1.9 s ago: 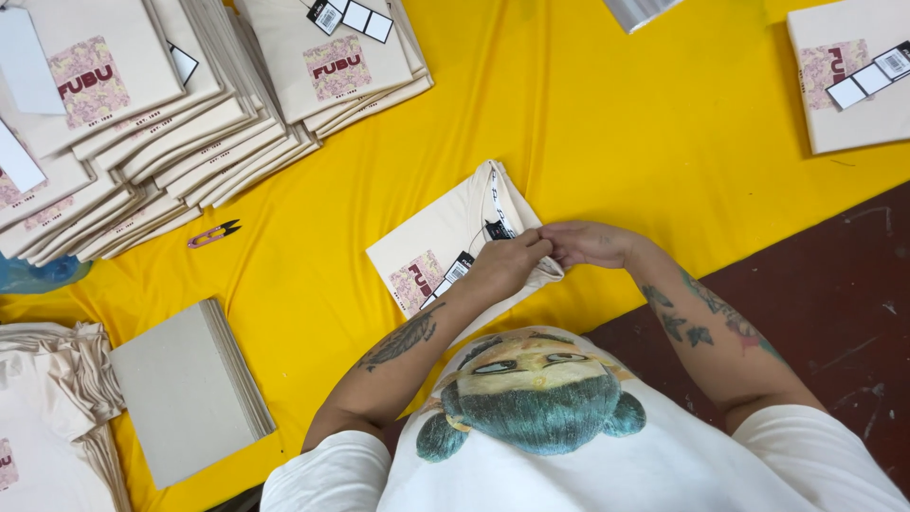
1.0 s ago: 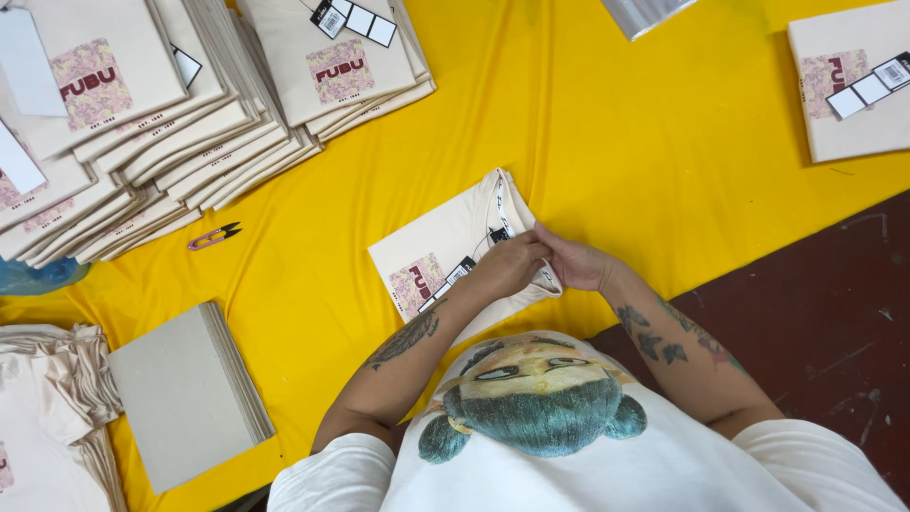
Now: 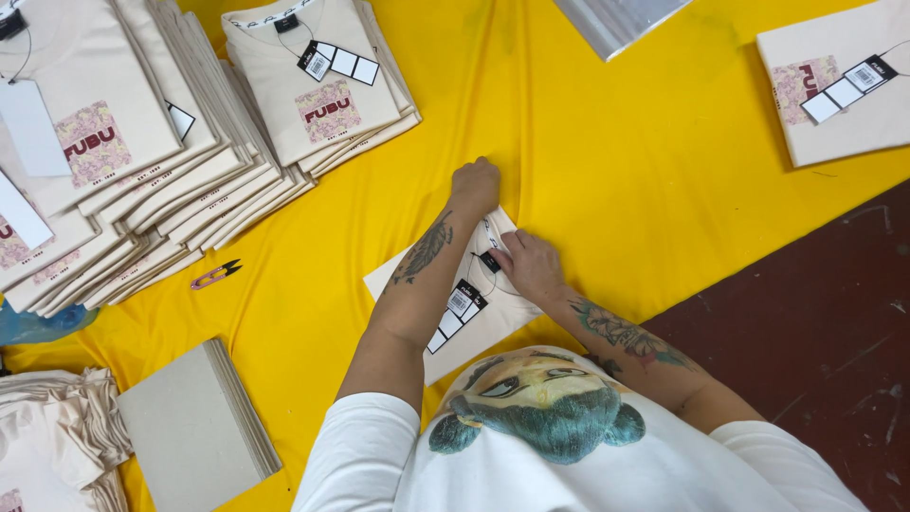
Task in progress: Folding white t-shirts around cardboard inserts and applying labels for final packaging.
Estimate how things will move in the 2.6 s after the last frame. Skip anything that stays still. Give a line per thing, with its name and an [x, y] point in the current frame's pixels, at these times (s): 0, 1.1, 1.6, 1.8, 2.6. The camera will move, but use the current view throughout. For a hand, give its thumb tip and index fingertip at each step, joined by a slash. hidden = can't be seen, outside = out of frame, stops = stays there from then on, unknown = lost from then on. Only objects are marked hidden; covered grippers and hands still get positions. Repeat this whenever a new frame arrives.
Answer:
folded cream FUBU t-shirt: [464, 296] [425, 317] [441, 306] [444, 320] [453, 276]
left hand: [486, 190]/[489, 184] [481, 185]/[499, 167] [463, 222]/[447, 200] [471, 221]/[461, 217] [412, 214]/[407, 209]
right hand: [493, 250]/[504, 238] [481, 174]/[451, 217] [489, 220]/[500, 210] [501, 255]/[528, 216] [445, 320]/[438, 281]

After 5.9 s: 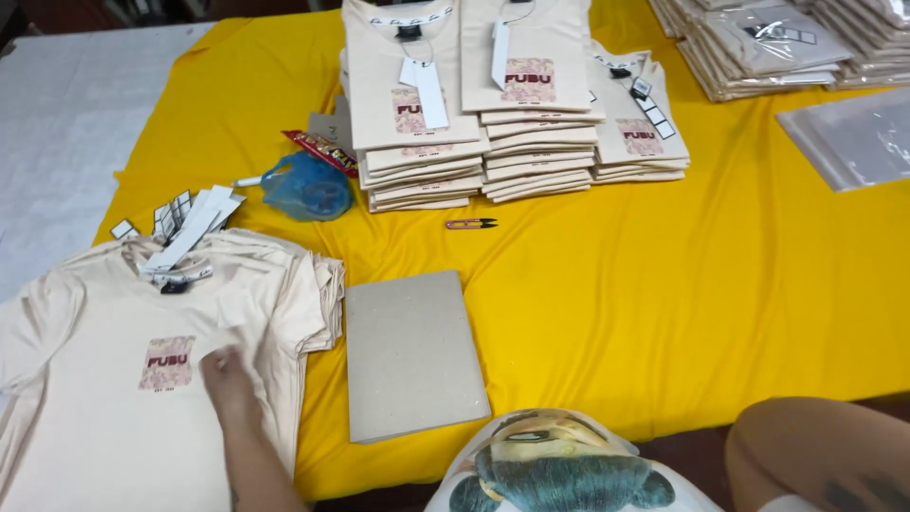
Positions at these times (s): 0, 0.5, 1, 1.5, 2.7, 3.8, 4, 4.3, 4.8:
cream FUBU t-shirt: [149, 384] [325, 443] outside outside [727, 321] [656, 313] [687, 314] [672, 298] [672, 298]
right hand: outside [393, 478]/[373, 324] outside outside [883, 161]/[869, 182] [835, 379]/[840, 389] [825, 356]/[838, 337] [765, 337]/[779, 301] [764, 333]/[772, 305]

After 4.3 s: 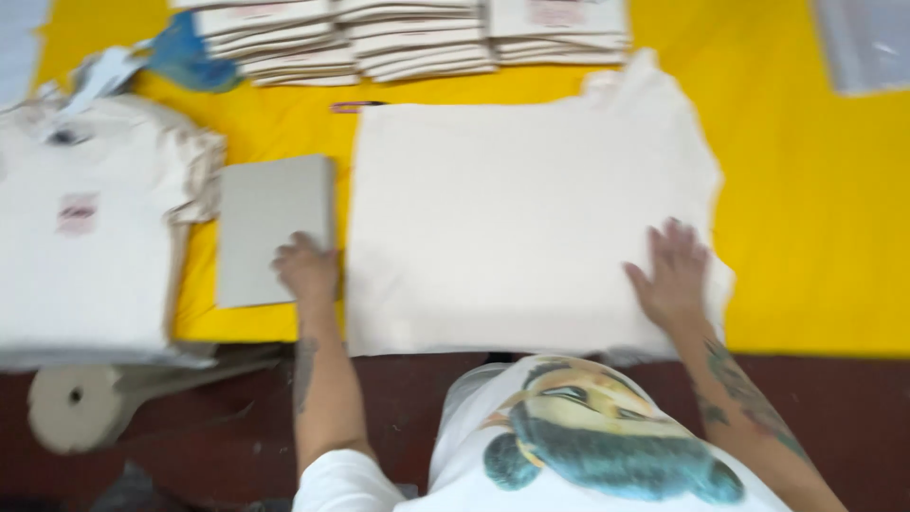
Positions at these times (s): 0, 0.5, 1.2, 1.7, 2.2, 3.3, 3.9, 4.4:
gray cardboard insert: [270, 230] [275, 226] [271, 226] [587, 260] [622, 237] [599, 230] [590, 264] [590, 264]
left hand: [339, 250]/[295, 236] [333, 242]/[309, 238] [318, 243]/[319, 235] [589, 251]/[593, 221] [640, 186]/[643, 174] [645, 181]/[653, 167] [634, 126]/[606, 108] [620, 252]/[630, 243]
right hand: [630, 268]/[656, 231] [631, 263]/[653, 234] [634, 264]/[656, 237] [629, 288]/[635, 281] [652, 302]/[640, 306] [630, 214]/[656, 186] [631, 220]/[658, 187] [687, 205]/[693, 186]

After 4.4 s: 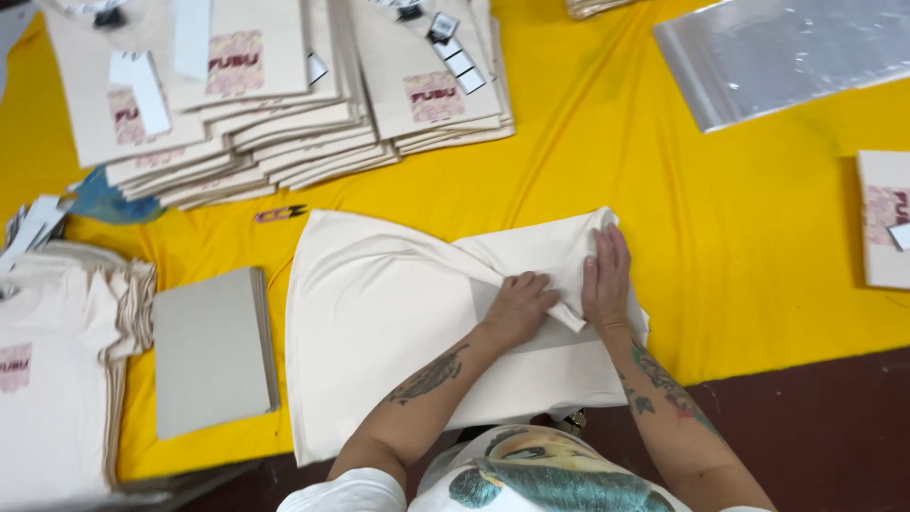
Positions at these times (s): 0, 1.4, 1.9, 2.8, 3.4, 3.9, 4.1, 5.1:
cream FUBU t-shirt: [448, 324] [438, 341] [446, 323] [442, 322] [429, 325] [453, 329] [445, 326] [455, 323]
left hand: [547, 309]/[554, 298] [303, 300]/[281, 294] [281, 262]/[275, 260] [294, 370]/[301, 358] [191, 372]/[185, 362] [297, 274]/[296, 271] [280, 275]/[281, 266] [548, 444]/[542, 432]
right hand: [590, 258]/[592, 238] [544, 286]/[560, 258] [549, 280]/[571, 261] [547, 275]/[568, 261] [550, 272]/[569, 260] [560, 275]/[577, 262] [557, 273]/[576, 260] [549, 279]/[574, 253]

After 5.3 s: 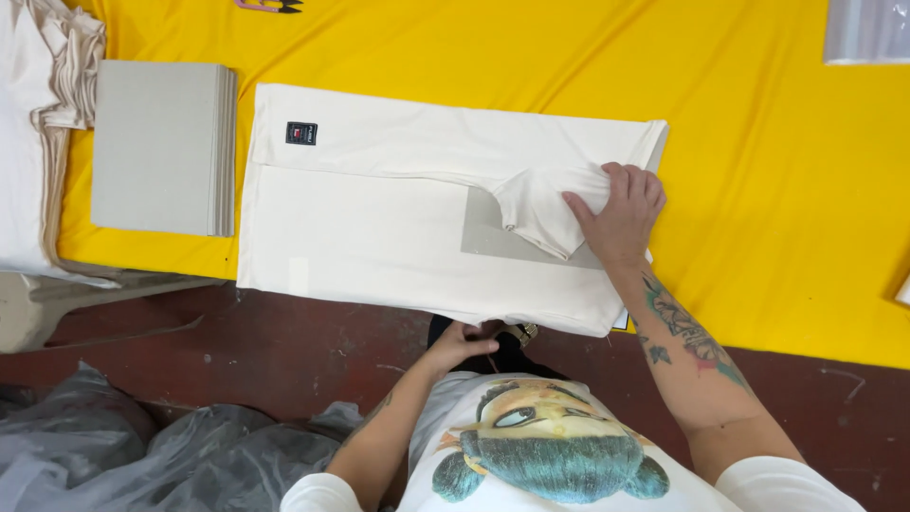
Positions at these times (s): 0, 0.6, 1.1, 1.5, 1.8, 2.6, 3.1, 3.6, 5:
cream FUBU t-shirt: [444, 210] [446, 181] [442, 180] [443, 182] [453, 183] [441, 167] [436, 171] [428, 168] [422, 166]
left hand: [492, 349]/[477, 319] [521, 181]/[549, 182] [557, 214]/[558, 182] [556, 209]/[562, 185] [325, 238]/[335, 217] [245, 164]/[248, 151] [244, 187]/[237, 165] [519, 142]/[518, 114] [575, 209]/[586, 194]
right hand: [569, 193]/[607, 170] [604, 198]/[597, 201] [598, 185]/[607, 188] [585, 177]/[608, 176] [592, 172]/[610, 178] [589, 164]/[607, 172] [582, 162]/[600, 170] [596, 160]/[611, 154] [614, 156]/[614, 162]

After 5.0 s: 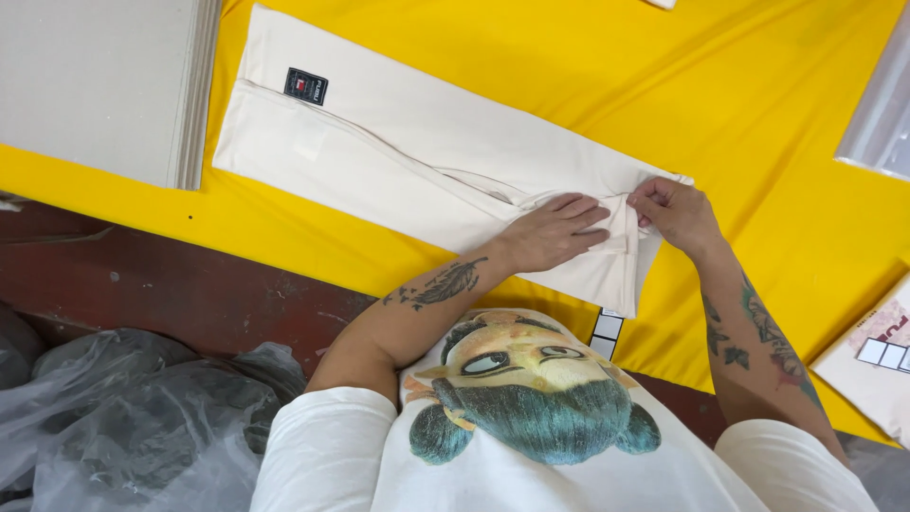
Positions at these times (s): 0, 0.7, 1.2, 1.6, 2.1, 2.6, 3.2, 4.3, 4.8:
cream FUBU t-shirt: [441, 159] [446, 165] [472, 173] [472, 175] [469, 169] [452, 166] [456, 172] [466, 169] [461, 175]
pink thread snips: outside outside outside outside outside [589, 209] [629, 254] outside outside
left hand: [591, 248]/[606, 235] [582, 244]/[606, 236] [500, 149]/[517, 134] outside outside [579, 213]/[597, 200] [617, 249]/[630, 248] [614, 207]/[618, 203] [586, 172]/[592, 163]
right hand: [638, 200]/[635, 204] [704, 253]/[700, 258] [633, 259]/[648, 258] [644, 256]/[654, 269] [643, 269]/[649, 259] [637, 266]/[638, 265] [654, 265]/[653, 265] [632, 221]/[643, 215] [510, 251]/[518, 227]

